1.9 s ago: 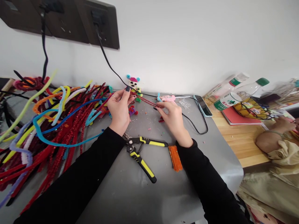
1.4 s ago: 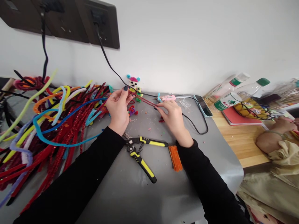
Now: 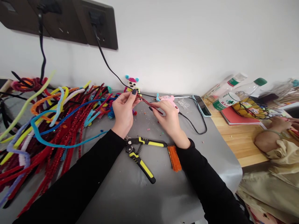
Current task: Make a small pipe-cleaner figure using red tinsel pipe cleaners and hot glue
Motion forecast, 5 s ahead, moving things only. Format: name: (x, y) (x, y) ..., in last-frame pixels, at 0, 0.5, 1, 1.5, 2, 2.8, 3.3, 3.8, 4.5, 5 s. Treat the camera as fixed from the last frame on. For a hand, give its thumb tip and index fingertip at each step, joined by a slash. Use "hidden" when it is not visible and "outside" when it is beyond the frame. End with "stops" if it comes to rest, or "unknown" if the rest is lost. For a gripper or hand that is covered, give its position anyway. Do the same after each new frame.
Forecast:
red tinsel pipe cleaner: (147, 103) (149, 100) (158, 102) (149, 109) (151, 113) (151, 111) (154, 108) (151, 104) (152, 104) (151, 101)
left hand: (138, 89)/(134, 95) (142, 90)/(138, 94) (157, 100)/(157, 106) (154, 101)/(150, 102) (158, 107)/(152, 106) (158, 108)/(150, 108) (158, 105)/(153, 104) (152, 99)/(145, 99) (153, 100)/(148, 99) (150, 98)/(142, 100)
right hand: (154, 107)/(149, 107) (158, 105)/(154, 107) (165, 103)/(163, 105) (159, 105)/(154, 106) (157, 106)/(153, 107) (154, 108)/(151, 110) (157, 106)/(156, 106) (154, 106)/(152, 101) (155, 107)/(149, 104) (155, 107)/(159, 98)

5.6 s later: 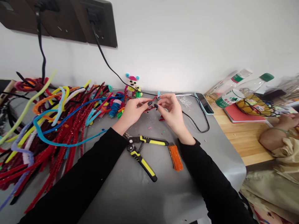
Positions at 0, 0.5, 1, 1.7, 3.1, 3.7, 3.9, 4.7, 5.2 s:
red tinsel pipe cleaner: (153, 103) (154, 104) (154, 107) (154, 110) (157, 102) (154, 100) (154, 101) (153, 103) (154, 104)
left hand: (155, 103)/(154, 103) (159, 105)/(155, 106) (157, 109)/(155, 111) (160, 109)/(155, 112) (156, 105)/(155, 108) (152, 103)/(152, 103) (152, 103)/(151, 104) (151, 105)/(154, 104) (151, 106)/(155, 107)
right hand: (156, 104)/(161, 99) (157, 104)/(160, 102) (157, 103)/(161, 104) (158, 104)/(159, 98) (158, 102)/(159, 100) (160, 102)/(161, 100) (161, 101)/(161, 99) (158, 102)/(158, 102) (155, 104)/(154, 103)

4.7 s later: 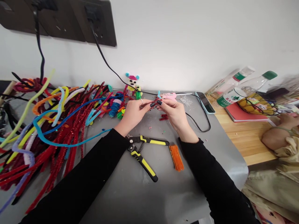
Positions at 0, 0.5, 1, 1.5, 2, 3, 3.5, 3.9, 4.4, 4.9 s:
left hand: (151, 104)/(154, 103) (151, 105)/(155, 107) (152, 105)/(155, 108) (156, 105)/(154, 112) (156, 107)/(154, 112) (153, 106)/(156, 102) (151, 102)/(155, 101) (149, 101)/(153, 101) (153, 104)/(156, 102) (153, 103)/(153, 104)
right hand: (159, 102)/(158, 102) (155, 104)/(155, 102) (154, 105)/(153, 104) (155, 106)/(153, 105) (155, 107)/(153, 106) (162, 98)/(161, 103) (162, 97)/(161, 103) (162, 97)/(160, 102) stops

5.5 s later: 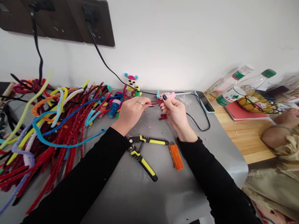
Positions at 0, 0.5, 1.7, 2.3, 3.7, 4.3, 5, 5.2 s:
left hand: (150, 102)/(150, 104) (151, 103)/(153, 97) (149, 103)/(150, 102) (151, 103)/(151, 101) (150, 100)/(151, 101) (150, 104)/(149, 103) (154, 102)/(154, 108) (154, 100)/(154, 108)

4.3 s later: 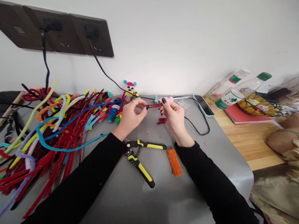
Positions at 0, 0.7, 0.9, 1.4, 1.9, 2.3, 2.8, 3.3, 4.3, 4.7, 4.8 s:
left hand: (146, 109)/(146, 108) (151, 106)/(151, 112) (150, 105)/(151, 112) (147, 105)/(146, 106) (145, 104)/(146, 105) (146, 103)/(146, 105) (148, 108)/(148, 99) (145, 106)/(146, 106) (145, 106)/(147, 108) (148, 101)/(149, 110) (149, 101)/(148, 113)
right hand: (162, 98)/(161, 107) (160, 100)/(159, 109) (158, 101)/(159, 110) (156, 103)/(156, 111) (157, 106)/(155, 113) (157, 106)/(155, 112) (164, 98)/(162, 107) (162, 99)/(160, 106) stops

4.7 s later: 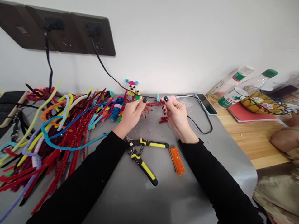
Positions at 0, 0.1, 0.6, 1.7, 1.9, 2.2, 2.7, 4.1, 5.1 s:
left hand: (151, 100)/(151, 108) (152, 100)/(151, 112) (152, 99)/(146, 112) (146, 99)/(144, 110) (147, 98)/(143, 110) (148, 97)/(143, 110) (151, 98)/(145, 111) (149, 98)/(144, 111) (152, 107)/(155, 108)
right hand: (166, 98)/(165, 107) (165, 99)/(163, 106) (161, 101)/(161, 107) stops

